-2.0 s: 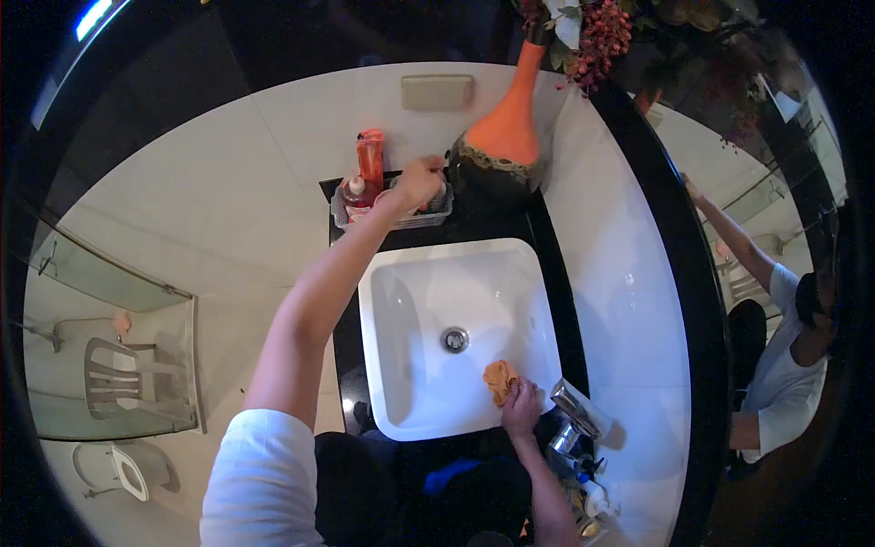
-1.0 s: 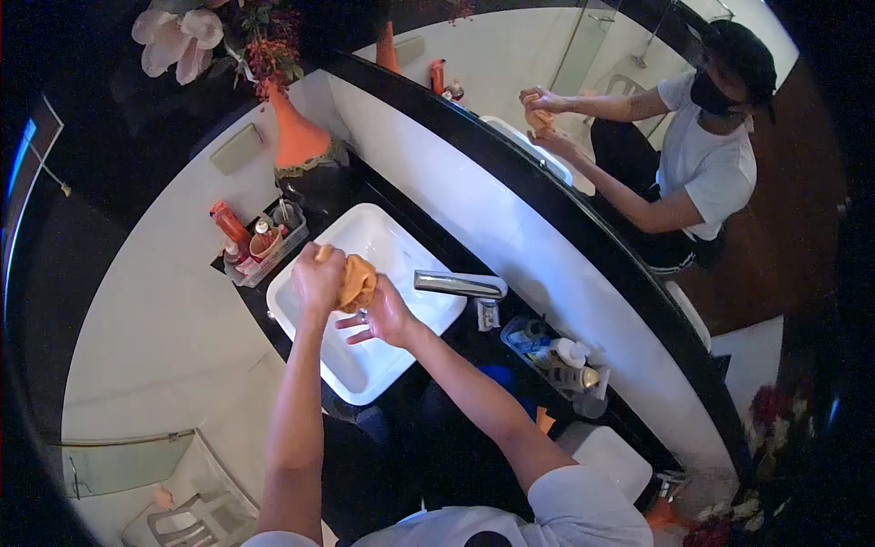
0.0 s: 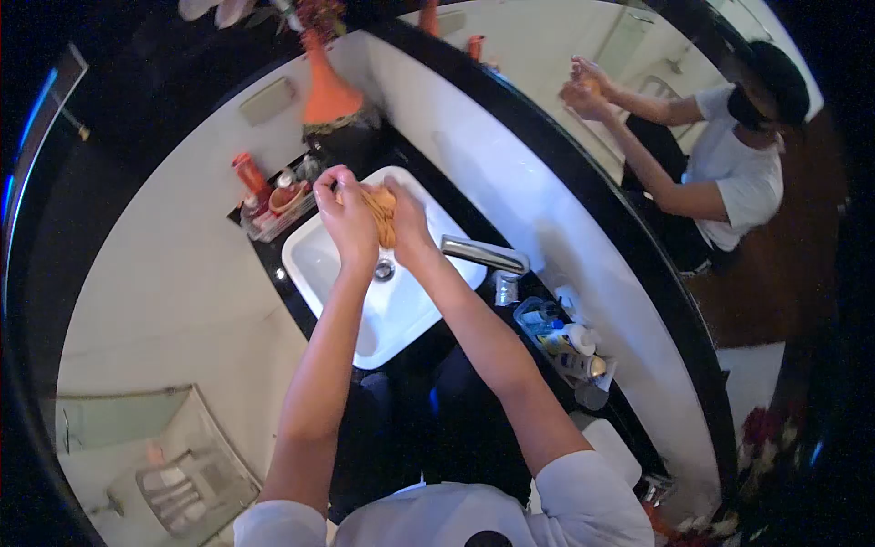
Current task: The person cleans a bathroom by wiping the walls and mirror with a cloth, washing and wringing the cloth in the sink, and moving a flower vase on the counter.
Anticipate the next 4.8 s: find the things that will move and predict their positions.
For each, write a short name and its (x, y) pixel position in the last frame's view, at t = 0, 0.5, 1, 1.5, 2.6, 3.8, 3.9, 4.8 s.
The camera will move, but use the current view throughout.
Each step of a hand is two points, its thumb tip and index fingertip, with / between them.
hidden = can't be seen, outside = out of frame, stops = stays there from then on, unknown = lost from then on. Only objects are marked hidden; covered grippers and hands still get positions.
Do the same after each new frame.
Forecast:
orange cleaning cloth: (380, 215) (343, 247) (353, 227) (374, 208) hidden (577, 227) (732, 250) hidden
left hand: (356, 176)/(351, 172) (349, 193)/(360, 193) (346, 188)/(357, 189) (340, 181)/(331, 167) (334, 194)/(338, 182) (495, 244)/(499, 211) (517, 238)/(529, 209) (491, 143)/(500, 128)
right hand: (386, 178)/(371, 191) (326, 243)/(331, 237) (335, 238)/(338, 219) (382, 179)/(378, 193) (316, 209)/(328, 206) (675, 185)/(642, 179) (794, 260)/(771, 219) unknown

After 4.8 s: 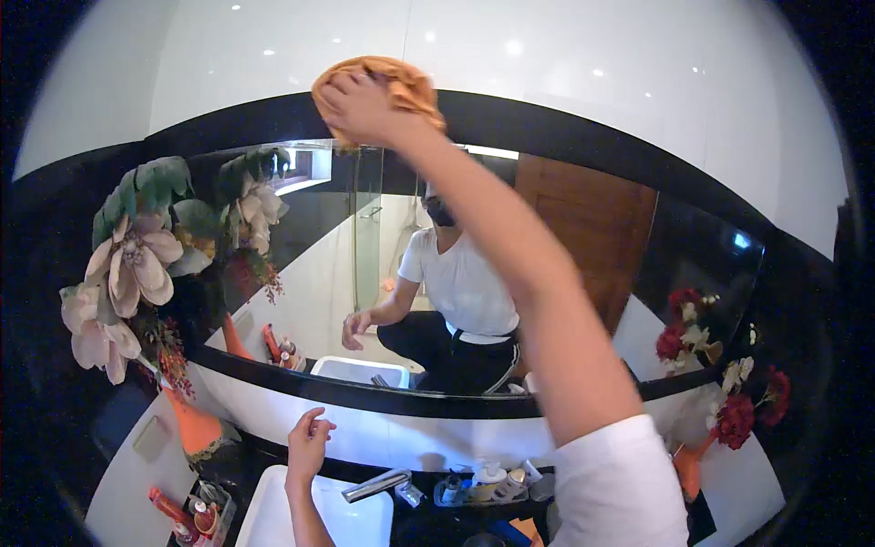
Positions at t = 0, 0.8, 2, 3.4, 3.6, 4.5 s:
orange cleaning cloth: (387, 93) (325, 95) (180, 130) (147, 94) (160, 47) hidden
left hand: (326, 425)/(324, 413) (306, 412)/(303, 402) unknown
right hand: (345, 122)/(335, 104) (298, 138)/(291, 127) (148, 143)/(153, 146) (131, 88)/(144, 83) (150, 51)/(156, 48) unknown

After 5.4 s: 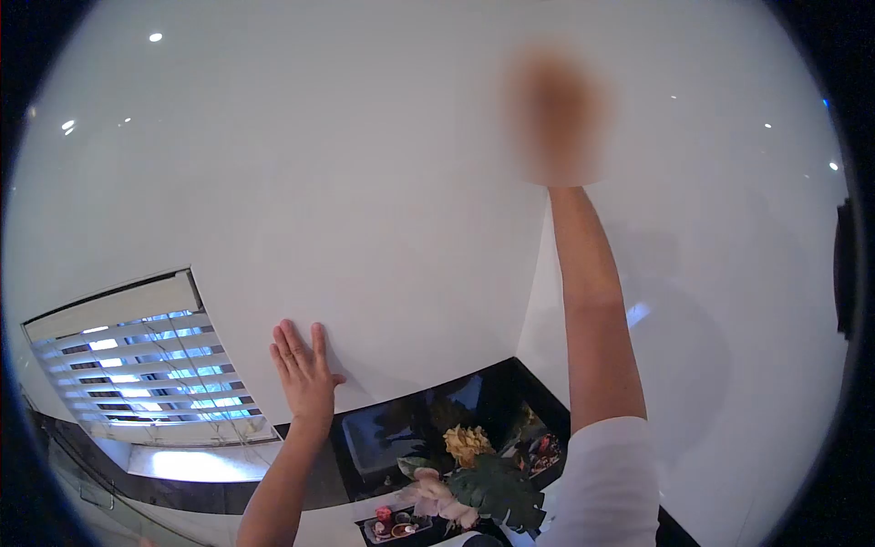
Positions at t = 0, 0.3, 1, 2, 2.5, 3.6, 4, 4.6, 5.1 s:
orange cleaning cloth: (554, 107) (543, 210) (805, 162) hidden hidden (784, 414) hidden hidden hidden
right hand: (518, 83)/(527, 74) (515, 177)/(525, 166) (793, 150)/(794, 145) unknown

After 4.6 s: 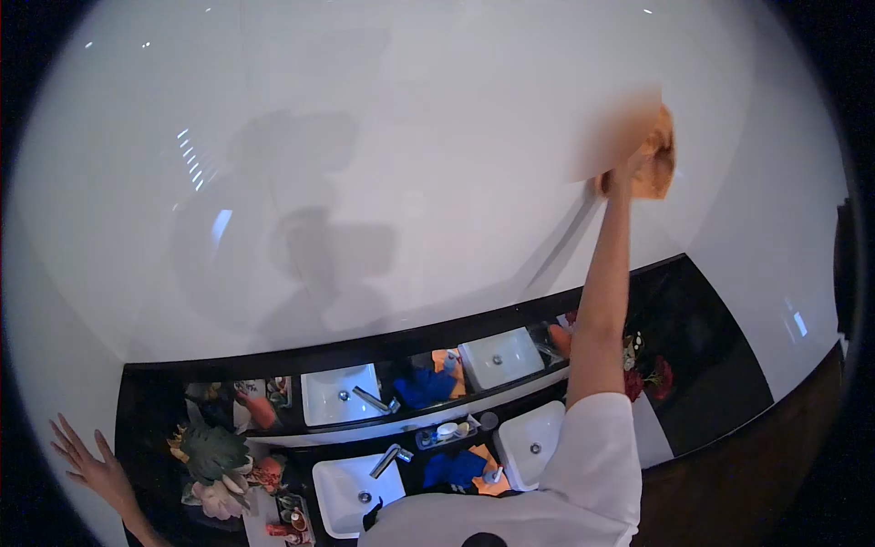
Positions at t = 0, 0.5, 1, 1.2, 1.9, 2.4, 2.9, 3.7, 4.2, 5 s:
orange cleaning cloth: (643, 153) (441, 200) (518, 296) (383, 330) (230, 334) (460, 196) (230, 147) (376, 175) (393, 310) (386, 226)
left hand: (87, 426)/(61, 411) (230, 215)/(193, 168) (256, 196)/(215, 147) (257, 200)/(212, 151) (83, 367)/(61, 338) (65, 432)/(49, 411) (80, 450)/(64, 427) (142, 376)/(137, 352) (243, 392)/(223, 364) (239, 390)/(222, 365)
right hand: (584, 129)/(596, 123) (435, 206)/(430, 178) (502, 271)/(515, 265) (371, 321)/(378, 314) (218, 358)/(220, 351) (411, 173)/(432, 191) (166, 146)/(218, 129) (368, 150)/(391, 117) (390, 331)/(383, 315) (380, 216)/(411, 180)

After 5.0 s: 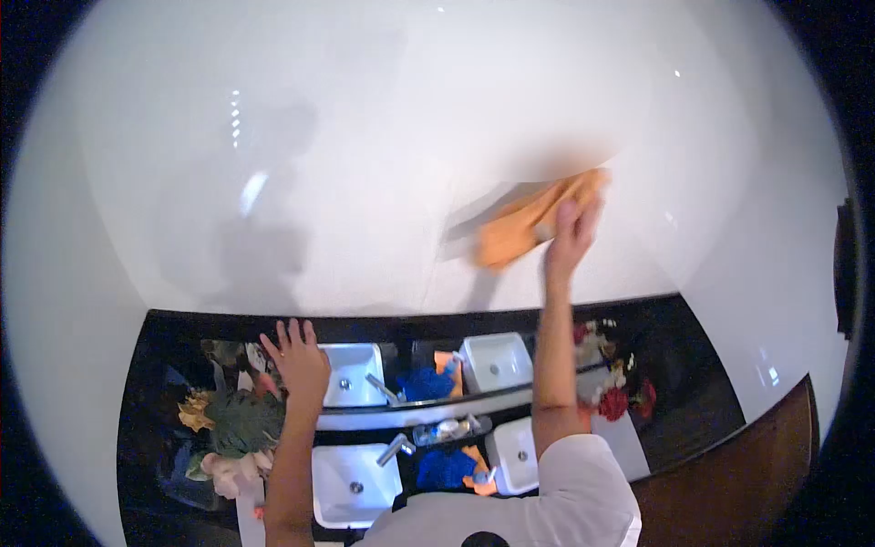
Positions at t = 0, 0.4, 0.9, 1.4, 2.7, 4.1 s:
orange cleaning cloth: (540, 219) (338, 128) (627, 125) (132, 72) (171, 48) (86, 256)
left hand: (318, 351)/(304, 323) (318, 349)/(304, 325) (315, 356)/(303, 327) (310, 357)/(291, 326) (154, 480)/(120, 459) outside
right hand: (544, 210)/(562, 192) (309, 135)/(314, 125) (609, 94)/(617, 94) (115, 82)/(120, 58) (142, 61)/(141, 47) (81, 268)/(79, 261)

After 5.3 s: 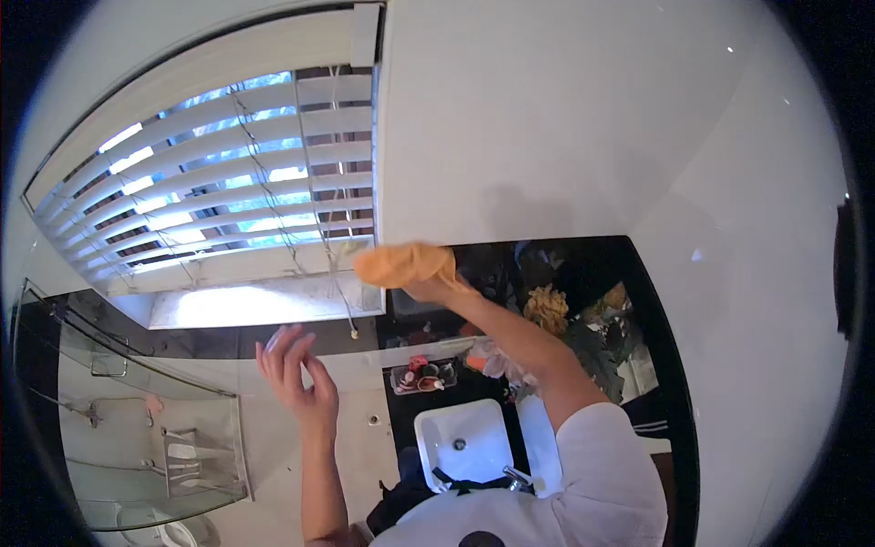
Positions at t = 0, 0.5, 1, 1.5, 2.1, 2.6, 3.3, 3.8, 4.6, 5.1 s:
orange cleaning cloth: (407, 265) outside (691, 75) outside outside hidden hidden outside (119, 73) (105, 42)
left hand: (303, 356)/(309, 341) (384, 292)/(392, 259) (374, 264)/(381, 222) (341, 259)/(347, 212) (506, 123)/(542, 75) (517, 143)/(534, 85) (512, 143)/(517, 98) (507, 141)/(523, 81) (509, 149)/(516, 114) (502, 136)/(509, 86)
right hand: (400, 276)/(392, 257) outside (665, 46)/(660, 48) outside outside unknown

